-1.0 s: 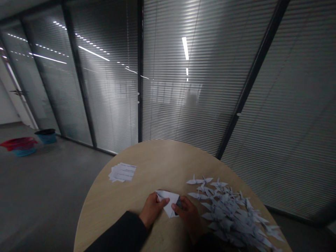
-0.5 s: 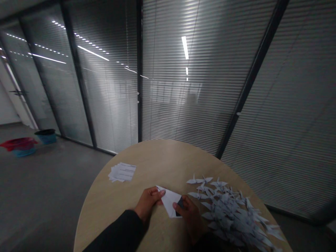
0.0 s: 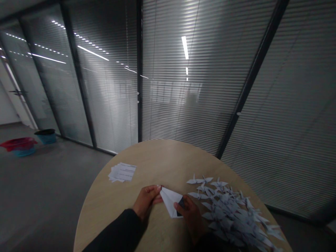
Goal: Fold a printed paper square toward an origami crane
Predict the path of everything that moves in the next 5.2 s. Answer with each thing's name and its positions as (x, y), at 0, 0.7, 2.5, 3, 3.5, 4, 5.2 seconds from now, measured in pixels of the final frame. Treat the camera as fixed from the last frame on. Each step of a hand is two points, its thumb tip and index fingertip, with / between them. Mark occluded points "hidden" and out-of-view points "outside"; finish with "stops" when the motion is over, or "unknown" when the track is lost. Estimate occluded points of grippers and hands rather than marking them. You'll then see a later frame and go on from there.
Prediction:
left hand: (164, 187)/(165, 190) (162, 185)/(163, 189) (165, 188)/(163, 201) (168, 192)/(165, 203) (169, 194)/(167, 201) (172, 196)/(171, 203) (172, 201)/(169, 207)

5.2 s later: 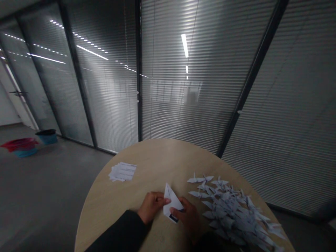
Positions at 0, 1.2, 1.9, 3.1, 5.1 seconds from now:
folded printed paper square: (172, 203) (175, 205) (175, 207) (174, 218) (168, 191)
left hand: (173, 200)/(169, 206) (172, 201)/(169, 213) (171, 201)/(168, 211) (174, 207)/(170, 214) (164, 187)/(162, 194)
right hand: (172, 208)/(173, 205) (172, 207)/(172, 204) (173, 207)/(172, 205) (176, 202)/(176, 205) (175, 203)/(180, 186)

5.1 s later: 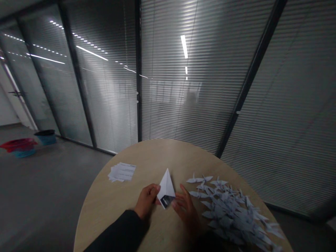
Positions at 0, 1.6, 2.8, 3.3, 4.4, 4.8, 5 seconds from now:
folded printed paper square: (166, 190) (174, 200) (168, 229) (167, 217) (163, 196) (165, 194) (166, 194)
left hand: (163, 187)/(161, 194) (174, 217)/(176, 200) unknown
right hand: (174, 203)/(179, 186) (184, 193)/(180, 198) (170, 206)/(165, 202) (172, 205)/(169, 194) (168, 206)/(166, 212) (168, 213)/(165, 207) (165, 213)/(164, 209)

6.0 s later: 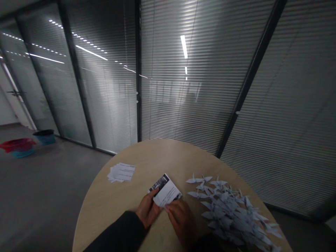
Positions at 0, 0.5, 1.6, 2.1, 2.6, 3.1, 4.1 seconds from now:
folded printed paper square: (166, 193) (169, 194) (170, 197) stops
left hand: (161, 189)/(167, 186) (164, 189)/(170, 187) (172, 201)/(175, 196) (172, 200)/(175, 198) (166, 193)/(167, 191) (163, 188)/(166, 189) unknown
right hand: (170, 208)/(166, 208) (174, 200)/(175, 208) (177, 199)/(184, 193) (175, 203)/(177, 195) (175, 202)/(176, 198) (176, 202)/(176, 199) (173, 203)/(172, 203)

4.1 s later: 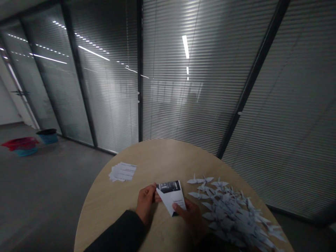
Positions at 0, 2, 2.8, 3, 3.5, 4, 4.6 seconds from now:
folded printed paper square: (172, 197) (175, 197) (177, 195) (177, 195) (179, 193) (172, 199) (169, 207)

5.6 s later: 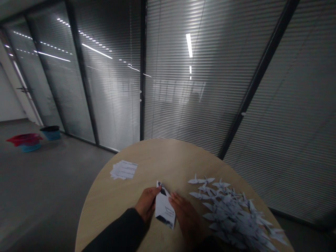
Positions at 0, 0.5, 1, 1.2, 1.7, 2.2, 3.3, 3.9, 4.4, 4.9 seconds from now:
left hand: (164, 186)/(165, 195) (162, 184)/(164, 192) (163, 188)/(166, 193) (163, 187)/(165, 192) (165, 189)/(165, 192) (165, 191)/(165, 194) (168, 188)/(168, 191) (166, 187)/(168, 189) (165, 185)/(167, 192) (167, 189)/(166, 193)
right hand: (177, 210)/(169, 199) (174, 214)/(166, 204) (173, 216)/(166, 208) (171, 216)/(165, 209) (172, 214)/(165, 208) (172, 215)/(165, 208) (166, 210)/(168, 215) stops

